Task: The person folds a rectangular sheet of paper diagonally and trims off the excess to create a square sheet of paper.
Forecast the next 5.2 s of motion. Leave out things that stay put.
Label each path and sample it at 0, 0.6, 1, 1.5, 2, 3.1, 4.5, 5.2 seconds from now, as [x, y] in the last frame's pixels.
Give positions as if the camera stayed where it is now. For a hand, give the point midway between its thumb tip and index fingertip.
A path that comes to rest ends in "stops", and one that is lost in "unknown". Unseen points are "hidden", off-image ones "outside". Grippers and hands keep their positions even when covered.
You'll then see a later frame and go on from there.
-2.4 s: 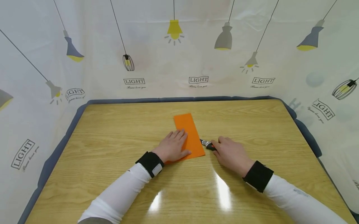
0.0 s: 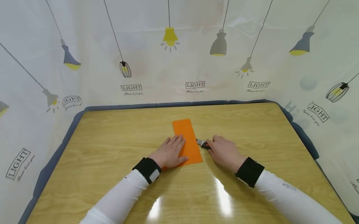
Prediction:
black and orange utility knife: [208, 146] [208, 144] [211, 142] [212, 142] [209, 141] [207, 139] [205, 136] [207, 135]
right hand: [207, 145] [207, 144] [211, 143] [211, 142] [208, 141] [206, 139] [204, 136] [207, 135]

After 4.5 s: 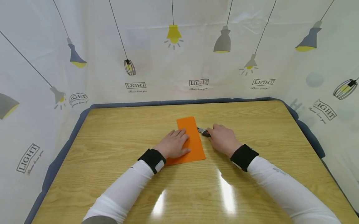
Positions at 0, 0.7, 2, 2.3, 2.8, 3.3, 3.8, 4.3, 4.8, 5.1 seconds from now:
black and orange utility knife: [208, 134] [211, 133] [205, 131] [205, 130] [209, 129] [208, 129] [205, 127] [211, 125] [234, 125] [252, 132]
right hand: [207, 134] [210, 133] [206, 131] [205, 131] [209, 130] [208, 130] [205, 128] [211, 126] [234, 128] [249, 134]

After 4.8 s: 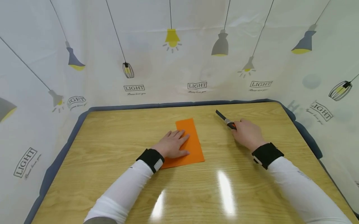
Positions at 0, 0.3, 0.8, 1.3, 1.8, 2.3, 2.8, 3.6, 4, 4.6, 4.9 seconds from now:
black and orange utility knife: [233, 126] [250, 134] [252, 136] [253, 136] [253, 137] [256, 140] stops
narrow orange paper strip: [190, 141] [190, 141] [190, 141] [190, 141] [190, 141] [192, 141] [192, 141] [192, 142] [200, 142] [220, 142] [221, 142]
right hand: [232, 130] [248, 135] [250, 139] [249, 138] [238, 132] [196, 150] unknown

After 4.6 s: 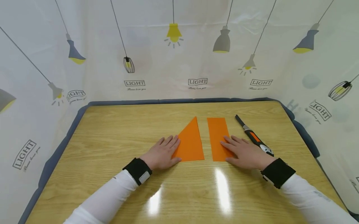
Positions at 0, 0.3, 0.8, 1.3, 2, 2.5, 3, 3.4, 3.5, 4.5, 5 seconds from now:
large orange paper sheet: [187, 145] [188, 144] [188, 144] [188, 145] [188, 144] [190, 135] [190, 134] [187, 134] [186, 133] [182, 138] [181, 139]
right hand: [222, 149] [223, 149] [202, 140] [197, 140] [192, 138] [195, 127] [197, 129] [203, 130] [205, 131] [205, 140] [203, 142]

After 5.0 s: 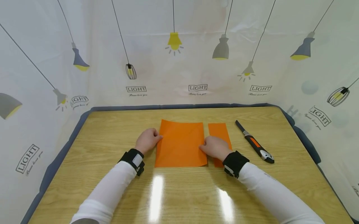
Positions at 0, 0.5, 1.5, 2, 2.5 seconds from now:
left hand: [161, 137] [162, 137] [176, 150] [169, 153] [169, 153]
right hand: [203, 147] [197, 138] [189, 142] [190, 141] [195, 133]

